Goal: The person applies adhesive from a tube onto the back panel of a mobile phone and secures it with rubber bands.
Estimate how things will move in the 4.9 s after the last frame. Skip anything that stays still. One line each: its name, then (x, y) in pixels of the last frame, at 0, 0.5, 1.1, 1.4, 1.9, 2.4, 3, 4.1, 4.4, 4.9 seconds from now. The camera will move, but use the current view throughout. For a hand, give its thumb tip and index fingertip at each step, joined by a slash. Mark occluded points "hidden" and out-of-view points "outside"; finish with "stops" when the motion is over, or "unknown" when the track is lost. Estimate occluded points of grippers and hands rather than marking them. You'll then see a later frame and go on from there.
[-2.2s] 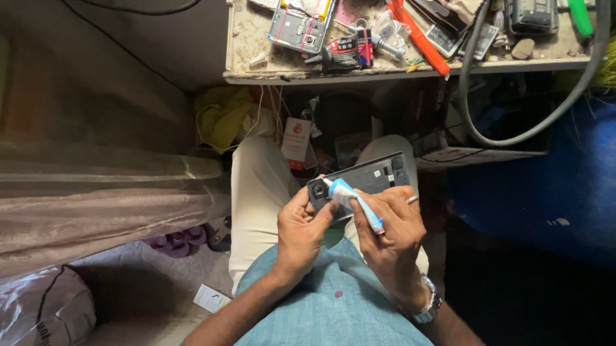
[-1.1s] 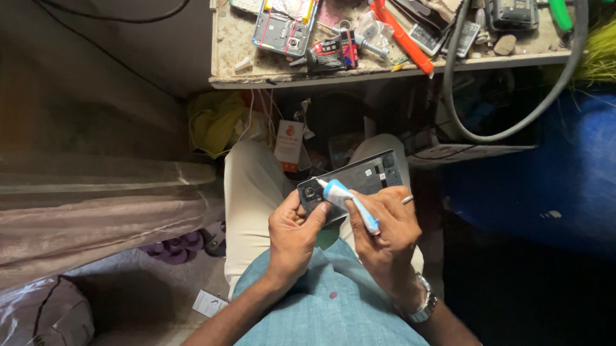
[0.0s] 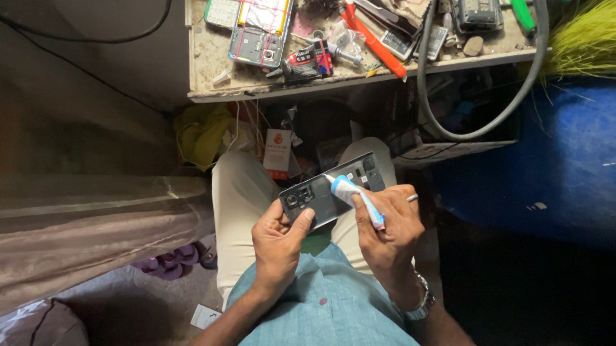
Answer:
black phone back panel: (329, 192) (330, 192) (328, 192) (328, 193) (326, 193) (327, 193) (329, 194) (327, 193) (327, 195) (340, 218)
blue and white glue tube: (355, 199) (363, 196) (365, 196) (369, 196) (377, 192) (387, 187) (397, 188) (411, 186) (403, 183) (383, 173)
left hand: (310, 212)/(311, 200) (310, 213)/(310, 201) (307, 214)/(306, 201) (307, 215)/(306, 202) (306, 216)/(304, 203) (305, 216)/(303, 201) (305, 217)/(303, 201) (303, 217)/(299, 200) (313, 221)/(294, 192) (338, 207)/(340, 193)
right hand: (353, 198)/(357, 189) (361, 196)/(366, 187) (364, 195)/(369, 185) (367, 193)/(373, 185) (373, 191)/(380, 183) (384, 188)/(389, 181) (393, 185)/(399, 178) (407, 186)/(409, 188) (409, 180)/(397, 171) (389, 168)/(378, 161)

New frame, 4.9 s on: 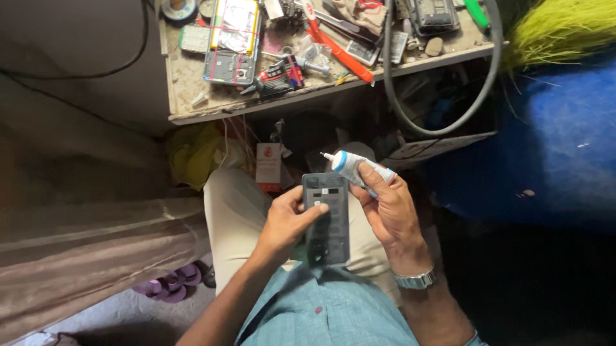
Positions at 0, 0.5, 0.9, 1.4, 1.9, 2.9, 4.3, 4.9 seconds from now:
black phone back panel: (326, 219) (329, 211) (326, 209) (323, 208) stops
blue and white glue tube: (361, 171) (339, 193) (333, 196) (333, 196) (340, 191) (341, 191) (354, 183) (365, 180)
left hand: (323, 209)/(325, 195) (326, 199)/(322, 192) (323, 201)/(320, 195) (321, 201)/(319, 195) (320, 201)/(317, 196) (319, 201)/(317, 198) (319, 203)/(318, 198) (313, 200)/(315, 194)
right hand: (365, 166)/(355, 161) (337, 193)/(337, 183) (330, 195)/(330, 185) (331, 194)/(332, 186) (335, 191)/(336, 183) (340, 189)/(341, 182) (353, 181)/(355, 174) (361, 180)/(360, 178)

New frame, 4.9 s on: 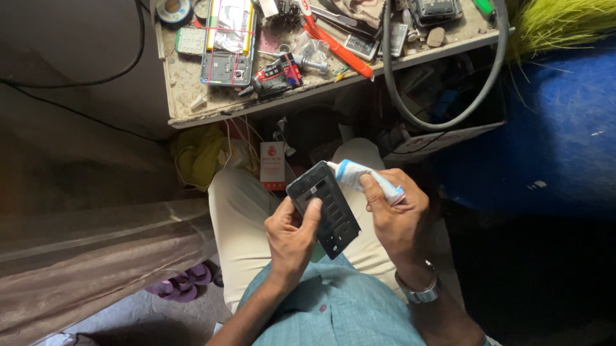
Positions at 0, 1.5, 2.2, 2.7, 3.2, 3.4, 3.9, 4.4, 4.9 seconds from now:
black phone back panel: (323, 210) (334, 183) (332, 183) (330, 183) (328, 184) (327, 186) (325, 187) stops
blue and white glue tube: (368, 181) (328, 202) (327, 203) (326, 203) (333, 199) (338, 195) (343, 194) (345, 192) (354, 187)
left hand: (316, 202)/(318, 196) (318, 207)/(310, 182) (317, 206)/(309, 181) (315, 206)/(306, 182) (314, 206)/(305, 183) (313, 205)/(304, 183) stops
right hand: (364, 181)/(363, 179) (325, 201)/(326, 193) (325, 202)/(326, 194) (325, 202)/(328, 195) (331, 197)/(334, 190) (334, 195)/(337, 188) (339, 192)/(344, 186) (343, 191)/(348, 185) (352, 186)/(356, 180)

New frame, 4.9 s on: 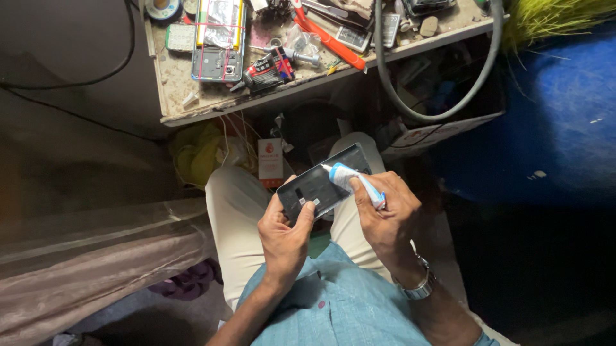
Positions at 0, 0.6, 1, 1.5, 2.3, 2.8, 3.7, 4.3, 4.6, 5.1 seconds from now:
black phone back panel: (323, 185) (322, 186) (322, 186) (323, 186) (326, 188) (326, 188) (349, 202) (353, 208) stops
blue and white glue tube: (355, 183) (365, 180) (369, 178) (378, 174) (392, 170) (395, 168) (397, 164) (389, 179) (368, 187) (368, 187)
left hand: (311, 204)/(300, 179) (309, 206)/(298, 181) (310, 206)/(298, 181) (311, 207)/(298, 181) (312, 208)/(298, 181) (311, 209)/(299, 182) (330, 217)/(318, 198) (348, 210)/(346, 200) stops
right hand: (353, 182)/(357, 176) (362, 179)/(366, 173) (368, 175)/(375, 171) (375, 172)/(382, 170) (388, 167)/(395, 165) (392, 166)/(397, 163) (402, 159)/(394, 155) (383, 177)/(380, 172) (363, 188)/(365, 178) (361, 186)/(364, 180)

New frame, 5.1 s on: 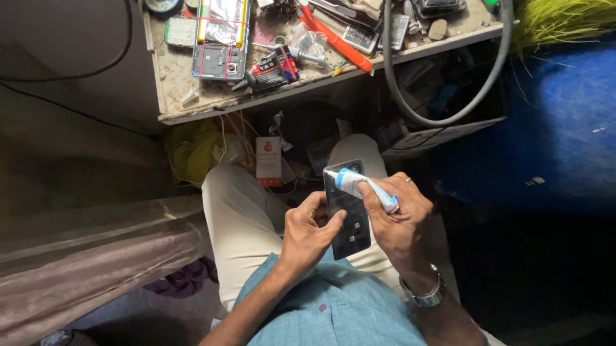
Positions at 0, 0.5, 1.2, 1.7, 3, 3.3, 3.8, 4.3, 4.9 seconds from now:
black phone back panel: (346, 210) (344, 208) (340, 205) (339, 204) (331, 200) (312, 194) (329, 206) (299, 205) (299, 205)
blue and white glue tube: (365, 188) (366, 187) (390, 181) (377, 181) (404, 173) (430, 158) (416, 143) (275, 146) (115, 169)
small white glue cap: (190, 96) (190, 96) (190, 96) (190, 96) (190, 96) (190, 96) (190, 96) (190, 96) (175, 109)
left hand: (343, 212)/(341, 202) (342, 211)/(339, 201) (338, 210)/(335, 199) (337, 209)/(335, 198) (328, 206)/(325, 192) (304, 199)/(307, 177) (325, 205)/(333, 185) (304, 162)/(291, 121) (183, 166)/(144, 143)
right hand: (358, 187)/(362, 181) (361, 187)/(364, 180) (382, 180)/(383, 177) (370, 181)/(374, 177) (401, 172)/(400, 173) (441, 158)/(422, 151) (431, 149)/(417, 142) (313, 142)/(295, 150) (230, 122)/(196, 102)

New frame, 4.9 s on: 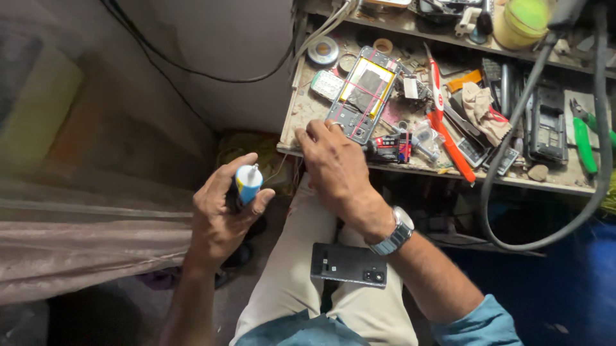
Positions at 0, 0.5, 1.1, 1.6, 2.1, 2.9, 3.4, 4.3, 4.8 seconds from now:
blue and white glue tube: (248, 185) (231, 189) (269, 205) (278, 202) (304, 180) (483, 96) stops
small white glue cap: (303, 148) (290, 152) (313, 188) (321, 189) (291, 155) (472, 64) stops
open phone wrapped in pink rubber bands: (363, 94) (363, 94) (363, 94) (363, 94) (363, 94) (360, 98) (348, 61) (341, 193) (340, 202)
left hand: (272, 190)/(250, 155) (257, 188)/(235, 156) (285, 217)/(277, 173) (288, 216)/(281, 172) (326, 185)/(321, 158) (352, 122)/(316, 85) (334, 75)/(331, 72) (347, 186)/(361, 165) (314, 173)/(361, 174)
right hand: (317, 164)/(301, 136) (296, 155)/(293, 139) (327, 186)/(314, 181) (320, 190)/(316, 185) (323, 214)/(324, 174) (506, 111)/(535, 98) (477, 128)/(484, 125) (378, 213)/(374, 203) (346, 211)/(347, 203)

